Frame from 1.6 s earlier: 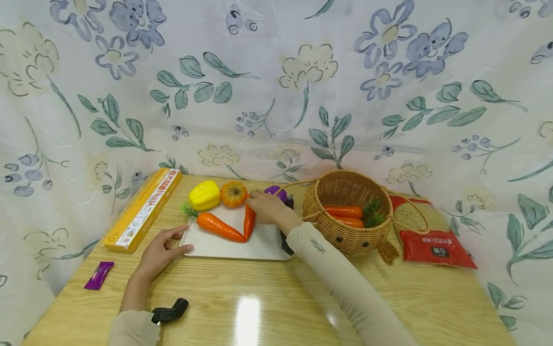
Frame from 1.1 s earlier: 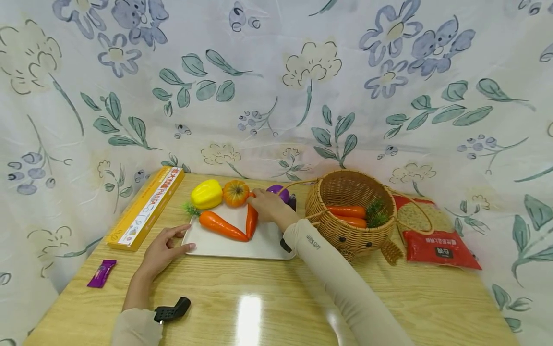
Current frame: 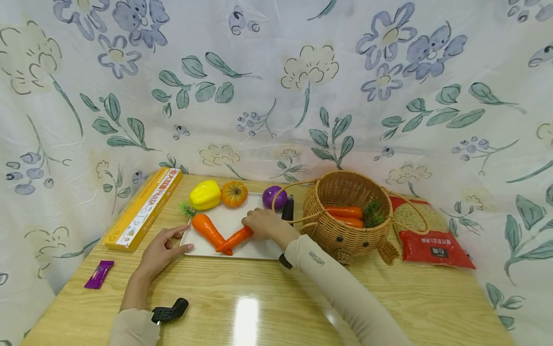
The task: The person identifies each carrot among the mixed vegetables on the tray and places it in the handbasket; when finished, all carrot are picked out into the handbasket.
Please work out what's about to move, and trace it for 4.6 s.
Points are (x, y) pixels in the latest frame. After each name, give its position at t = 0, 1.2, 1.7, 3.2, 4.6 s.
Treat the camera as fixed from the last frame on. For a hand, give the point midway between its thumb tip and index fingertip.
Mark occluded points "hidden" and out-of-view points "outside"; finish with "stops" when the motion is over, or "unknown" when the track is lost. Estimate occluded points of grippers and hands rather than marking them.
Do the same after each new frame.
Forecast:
orange carrot: (237, 238) (231, 241) (236, 240) (273, 212) (325, 183)
right hand: (244, 231) (233, 241) (238, 242) (274, 216) (324, 185)

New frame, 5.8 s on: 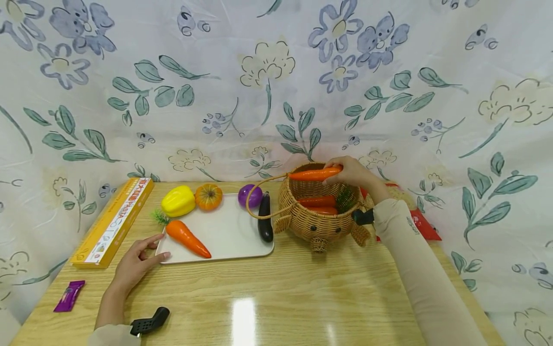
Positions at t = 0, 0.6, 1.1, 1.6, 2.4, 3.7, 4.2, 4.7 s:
orange carrot: (315, 174) (315, 179) (312, 179) (310, 179) (309, 187) (312, 193) stops
right hand: (318, 177) (317, 181) (314, 180) (310, 180) (308, 190) (311, 192) (310, 189) (303, 181)

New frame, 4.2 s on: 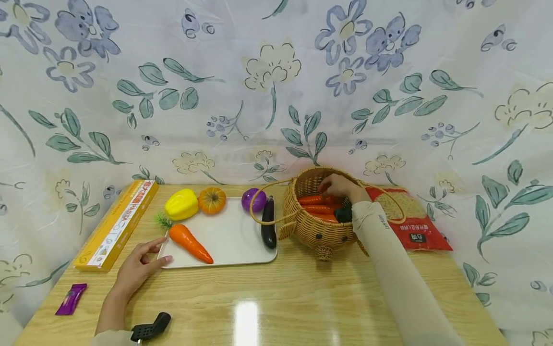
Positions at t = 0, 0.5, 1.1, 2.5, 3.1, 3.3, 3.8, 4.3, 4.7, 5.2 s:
orange carrot with green leaves: (188, 243) (188, 243) (188, 243) (188, 244) (191, 244) (192, 243) (196, 243) (208, 241) (212, 240) (216, 238)
right hand: (315, 194) (308, 185) (293, 181) (173, 237) (175, 243) (176, 244) (176, 247) (191, 241) (196, 238) (204, 231)

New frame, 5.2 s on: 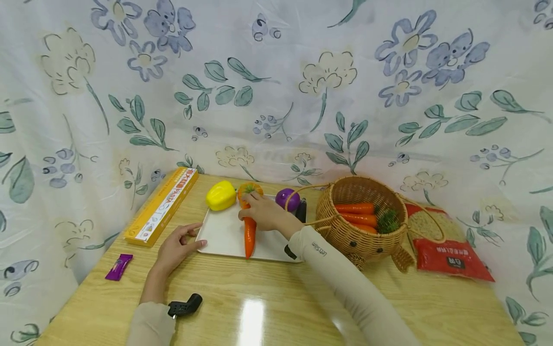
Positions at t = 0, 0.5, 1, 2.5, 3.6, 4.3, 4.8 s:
orange carrot with green leaves: (250, 232) (247, 232) (246, 231) (256, 222) (333, 188) (357, 185) (358, 192)
right hand: (242, 223) (249, 228) (248, 231) (258, 226) (333, 193) (359, 188) (363, 193)

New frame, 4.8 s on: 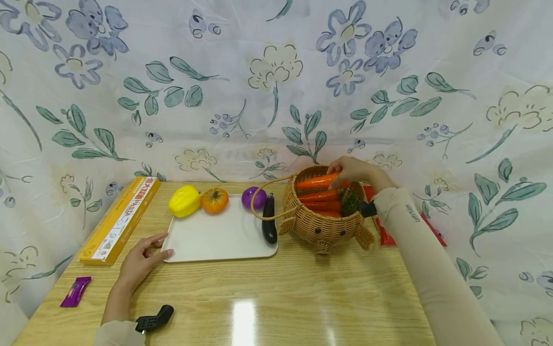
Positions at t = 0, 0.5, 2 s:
orange carrot with green leaves: (318, 182) (314, 188) (313, 198)
right hand: (322, 183) (315, 189) (313, 199)

